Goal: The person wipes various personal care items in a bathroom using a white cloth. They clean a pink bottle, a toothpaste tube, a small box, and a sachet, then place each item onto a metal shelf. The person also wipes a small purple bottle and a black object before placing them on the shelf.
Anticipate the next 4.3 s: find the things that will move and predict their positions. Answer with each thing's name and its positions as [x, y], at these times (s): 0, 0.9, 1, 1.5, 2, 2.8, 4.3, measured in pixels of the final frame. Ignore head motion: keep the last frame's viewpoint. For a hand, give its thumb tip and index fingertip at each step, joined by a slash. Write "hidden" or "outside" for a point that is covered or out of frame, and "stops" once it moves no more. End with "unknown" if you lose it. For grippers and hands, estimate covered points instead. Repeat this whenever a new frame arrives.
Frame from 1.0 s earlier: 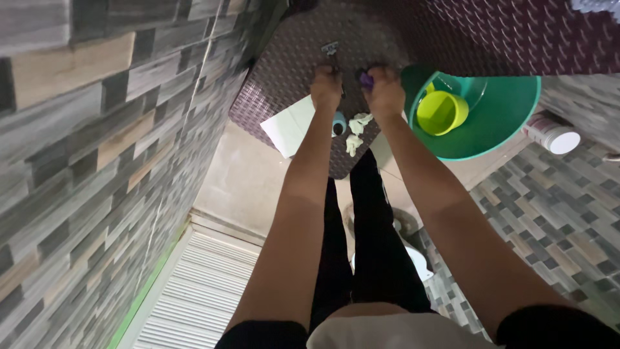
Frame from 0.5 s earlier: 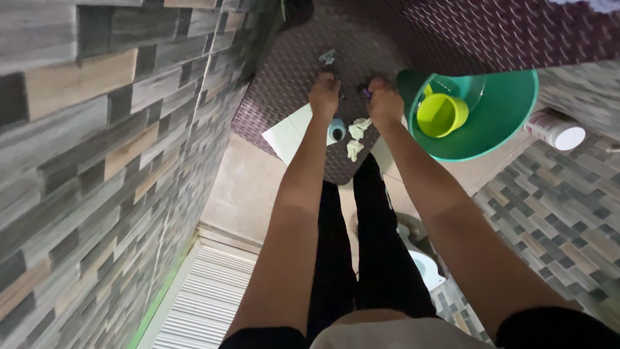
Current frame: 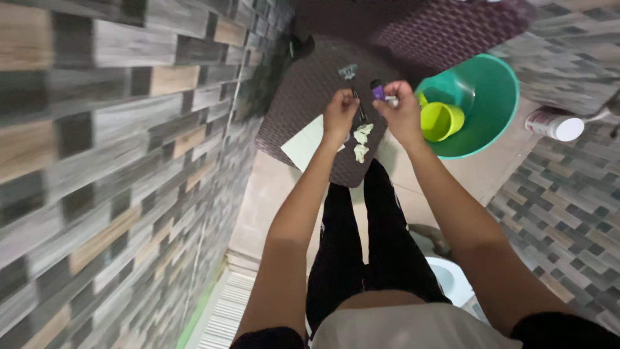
black razor with grey head: [355, 93] [464, 210] [504, 234] outside outside hidden hidden
purple lighter with black top: [378, 91] [536, 252] [597, 295] outside outside hidden hidden
crumpled white tissue: [391, 100] [556, 266] [615, 310] outside outside hidden hidden
left hand: [356, 101]/[354, 96] [460, 219]/[463, 214] [498, 242]/[503, 237] outside outside unknown
right hand: [375, 103]/[385, 93] [528, 257]/[549, 253] [587, 297]/outside outside outside unknown

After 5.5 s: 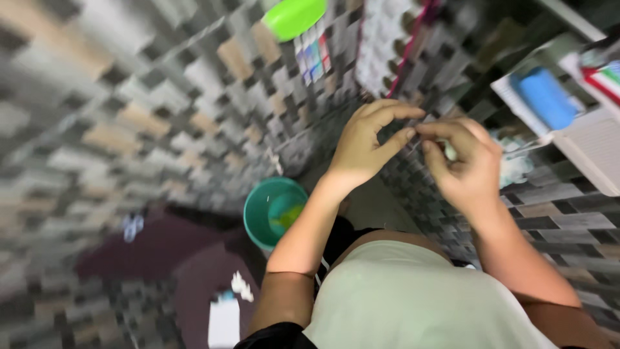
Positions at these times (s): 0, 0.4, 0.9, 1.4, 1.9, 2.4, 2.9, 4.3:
crumpled white tissue: [450, 151] [350, 198] [260, 288] [243, 339] [241, 290] [226, 277] [232, 282] [252, 288]
crumpled white tissue: [237, 282] [237, 282] [237, 282] [237, 282] [237, 282] [237, 282] [236, 282] [255, 288]
left hand: [412, 133]/[417, 114] [340, 198]/[335, 175] [257, 291]/[262, 278] [235, 341]/[239, 341] [247, 313]/[248, 307] [256, 306]/[257, 302] [257, 309]/[259, 305] [257, 311]/[252, 304]
right hand: [429, 142]/[426, 127] [344, 203]/[339, 188] [250, 301]/[238, 285] [234, 344]/[231, 337] [243, 292]/[236, 286] [238, 289]/[226, 281] [241, 284]/[232, 280] [254, 293]/[252, 286]

